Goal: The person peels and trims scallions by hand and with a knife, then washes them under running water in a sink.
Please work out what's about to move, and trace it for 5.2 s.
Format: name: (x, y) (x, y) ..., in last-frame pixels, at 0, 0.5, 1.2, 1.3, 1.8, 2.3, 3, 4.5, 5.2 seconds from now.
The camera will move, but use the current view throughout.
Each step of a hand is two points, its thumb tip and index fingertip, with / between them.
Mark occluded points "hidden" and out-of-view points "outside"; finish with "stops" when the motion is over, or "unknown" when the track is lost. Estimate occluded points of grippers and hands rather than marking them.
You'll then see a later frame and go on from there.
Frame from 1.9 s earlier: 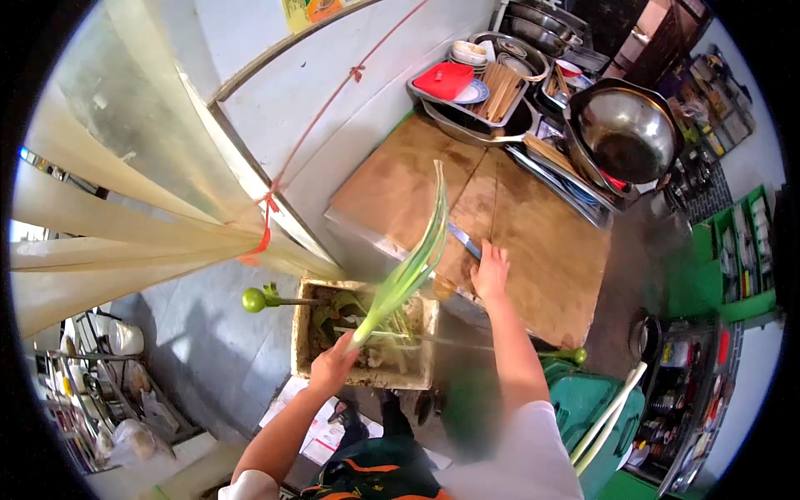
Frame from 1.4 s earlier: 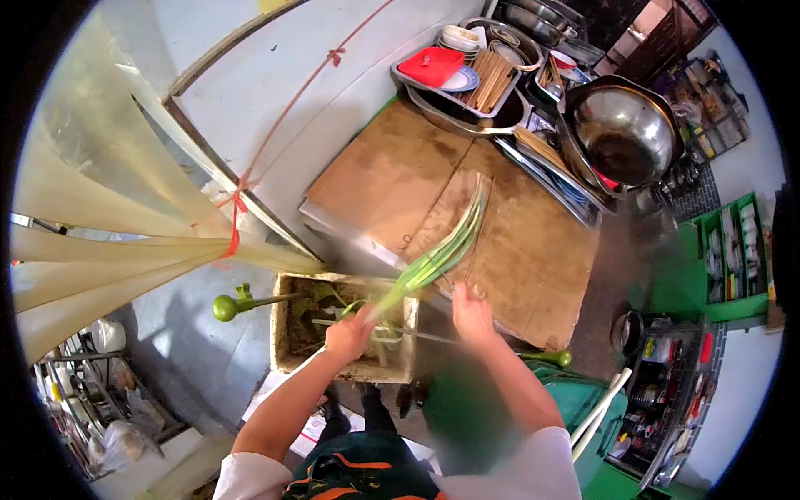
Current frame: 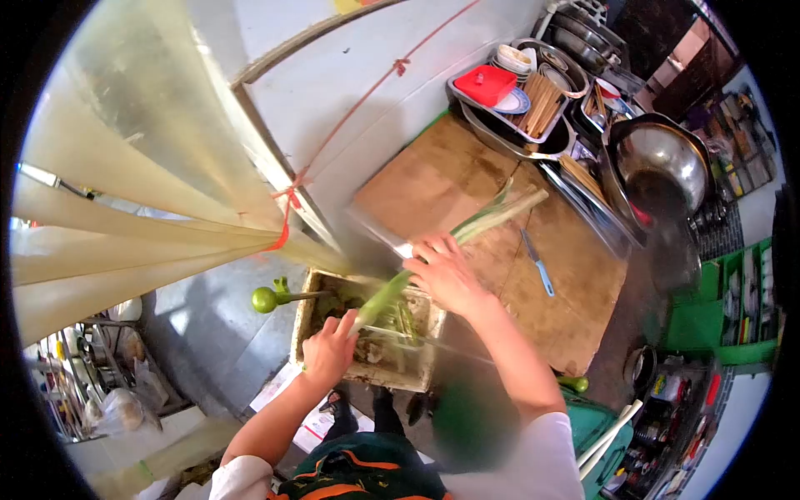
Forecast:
single long scallion: (382, 300) (328, 301) (310, 379) (304, 383) (339, 373) (427, 304) (439, 295) (410, 340) outside
blue-handled knife: (538, 262) (538, 262) (538, 262) (538, 262) (538, 262) (538, 265) (470, 305) (525, 288) (525, 288)
left hand: (355, 339)/(352, 313) (328, 328)/(321, 308) (282, 411)/(304, 398) (293, 417)/(304, 392) (323, 387)/(330, 391) (416, 317)/(419, 314) (423, 312)/(424, 297) (393, 357)/(399, 346) (254, 499)/(258, 493)
right hand: (417, 280)/(407, 262) (353, 374)/(351, 366) (375, 348)/(365, 340) (364, 359)/(351, 353) (429, 340)/(425, 327) (540, 274)/(548, 267) (477, 313)/(480, 308) (453, 329)/(446, 312) outside

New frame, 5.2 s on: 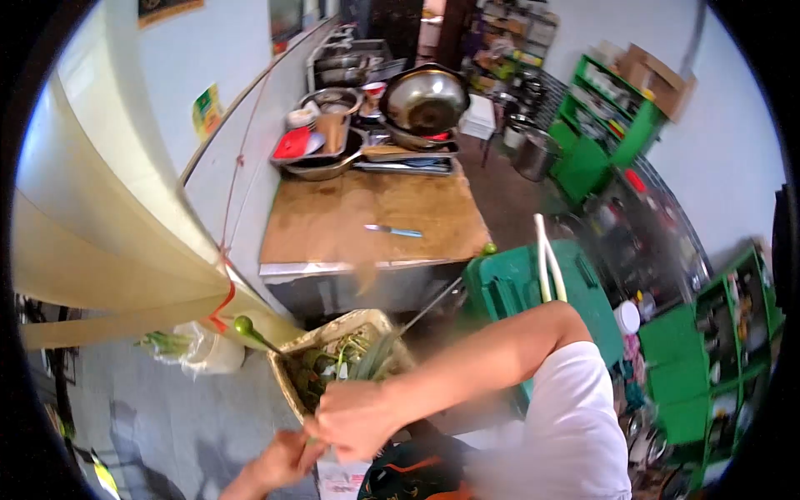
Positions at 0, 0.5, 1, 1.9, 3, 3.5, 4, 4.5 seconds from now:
single long scallion: (328, 419) (291, 435) (261, 447) (467, 469) (370, 310) (349, 311) (343, 389) (268, 438)
bunch of peeled scallions: (550, 275) (550, 275) (550, 275) (542, 334) (402, 299) (342, 324) (328, 389) (270, 447)
blue-handled knife: (394, 230) (394, 230) (394, 230) (394, 230) (394, 230) (394, 230) (387, 229) (338, 282)
left hand: (323, 454)/(320, 441) outside/(302, 499) (263, 461)/(266, 453) (495, 446)/(498, 440) (409, 335)/(350, 278) (363, 342)/(344, 314) (331, 418)/(318, 392) (299, 452)/(273, 441)
right hand: (341, 446)/(335, 426) outside (460, 400)/(448, 414) (546, 341)/(558, 331) (411, 371)/(395, 319) (414, 328)/(422, 324) (407, 233)/(406, 224) (344, 291)/(347, 295)

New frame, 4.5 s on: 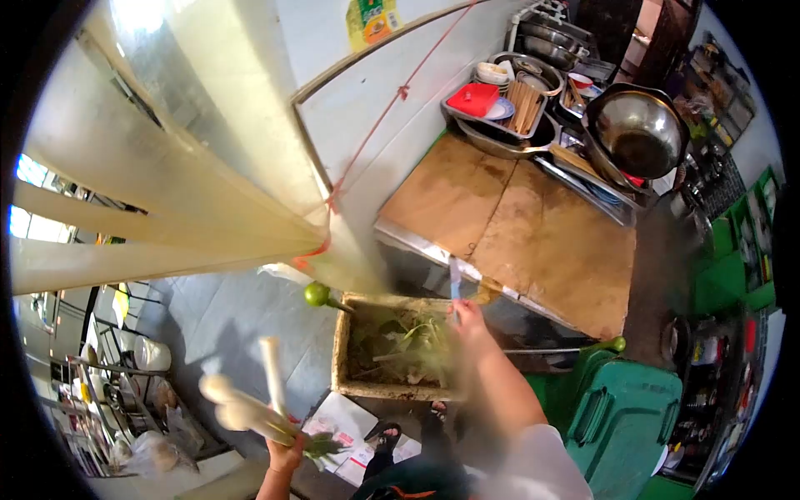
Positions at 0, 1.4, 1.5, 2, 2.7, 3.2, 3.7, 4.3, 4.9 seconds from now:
single long scallion: (279, 406) (197, 441) (190, 434) (202, 404) (176, 460) (171, 466) (153, 484) (148, 499) (178, 454)
bunch of peeled scallions: (272, 425) (219, 459) (217, 452) (210, 416) (208, 467) (203, 472) (190, 470) outside (185, 465)
left hand: (299, 436)/(282, 412) (210, 461)/(182, 422) (218, 455)/(189, 417) (229, 429)/(209, 412) (179, 470)/(155, 448) (177, 478)/(150, 453) (151, 496)/(127, 476) outside/(130, 489) (205, 468)/(175, 443)
right hand: (455, 300)/(455, 304) (312, 486)/(323, 461) (299, 476)/(308, 450) (317, 410)/(333, 398) (314, 460)/(316, 452) (308, 464)/(311, 456) (393, 375)/(401, 346) (242, 487)/(238, 474) (175, 469)/(185, 471)

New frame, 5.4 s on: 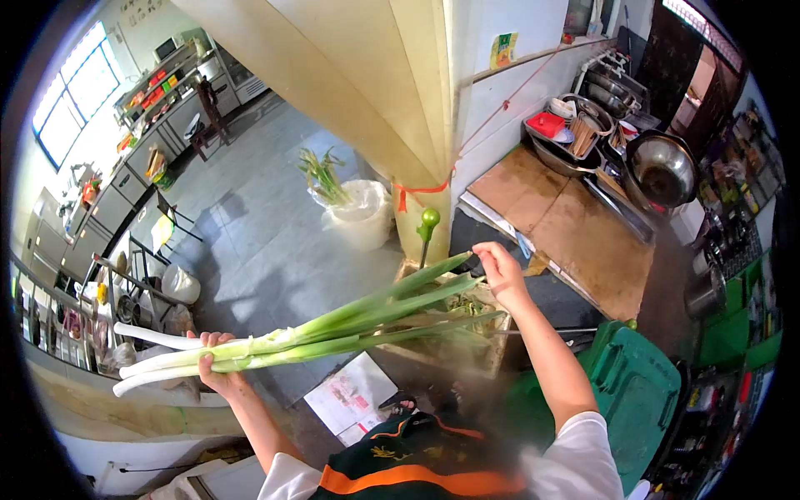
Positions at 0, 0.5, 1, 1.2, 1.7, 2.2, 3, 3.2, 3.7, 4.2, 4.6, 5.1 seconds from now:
single long scallion: (219, 347) (224, 342) (228, 329) (232, 329) (235, 337) (233, 329) (225, 325) (218, 345) (223, 340) (243, 340) (237, 338) (234, 324)
bunch of peeled scallions: (294, 344) (286, 333) (302, 330) (297, 328) (285, 330) (256, 333) (237, 324) (260, 328) (269, 316) (285, 318) (264, 330) (250, 329)
left hand: (211, 358)/(189, 331) (221, 352)/(201, 330) (215, 344)/(205, 317) (217, 338)/(213, 319) (222, 328)/(231, 323) (258, 332)/(235, 313) (243, 318)/(237, 312) (212, 332)/(215, 322) (214, 325)/(218, 316) (236, 321)/(239, 322) (231, 332)/(226, 324) (259, 311)/(245, 312)
right hand: (483, 254)/(479, 250) (437, 298)/(430, 294) (386, 323)/(381, 273) (386, 315)/(376, 274) (424, 339)/(410, 315) (418, 283)/(407, 287) (548, 205)/(541, 223) (494, 285)/(498, 290) (462, 285)/(461, 284) (412, 294)/(410, 275) (405, 287)/(400, 292) (332, 329)/(351, 325)

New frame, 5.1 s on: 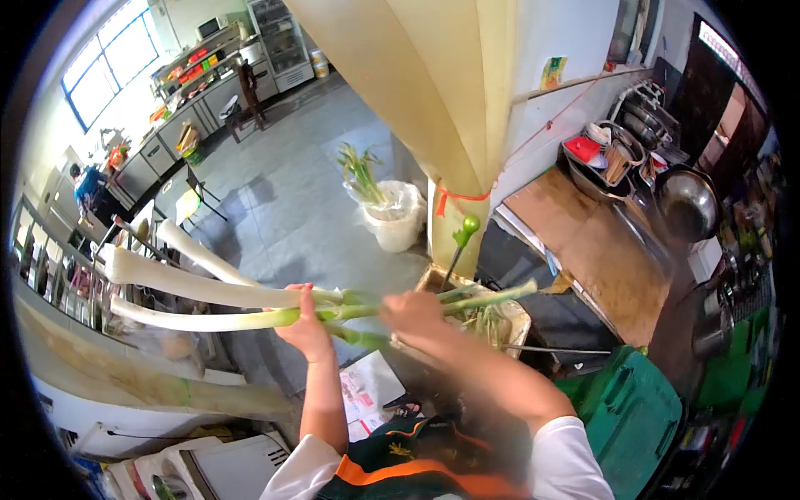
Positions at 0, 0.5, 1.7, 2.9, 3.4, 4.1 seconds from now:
single long scallion: (275, 300) (253, 309) (225, 333) (234, 344) (240, 344) (243, 327)
bunch of peeled scallions: (290, 307) (253, 304) (265, 304) (258, 309) (289, 318) (312, 321)
left hand: (304, 290)/(289, 290) (251, 286)/(248, 285) (188, 314)/(194, 308) (192, 330)/(200, 324) (215, 321)/(222, 318) (227, 307)/(232, 305)
right hand: (373, 318)/(391, 316) (492, 312)/(497, 305) (527, 276)/(530, 268) (496, 268)/(505, 249) (404, 278)/(412, 287) (428, 307)/(425, 295)

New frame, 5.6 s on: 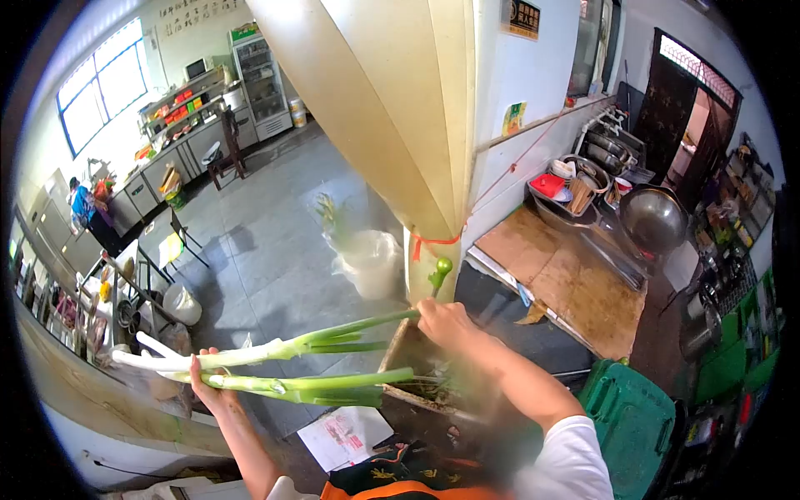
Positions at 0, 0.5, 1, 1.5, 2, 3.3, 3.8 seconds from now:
single long scallion: (210, 372) hidden hidden hidden hidden (744, 274) (731, 236)
bunch of peeled scallions: (281, 360) (238, 345) (501, 366) hidden hidden (751, 282) (736, 236)
left hand: (193, 356)/(197, 353) (177, 347)/(178, 338) (497, 415)/(490, 391) unknown
right hand: (419, 320)/(419, 307) (539, 311)/(538, 311) (601, 458)/(605, 448) unknown

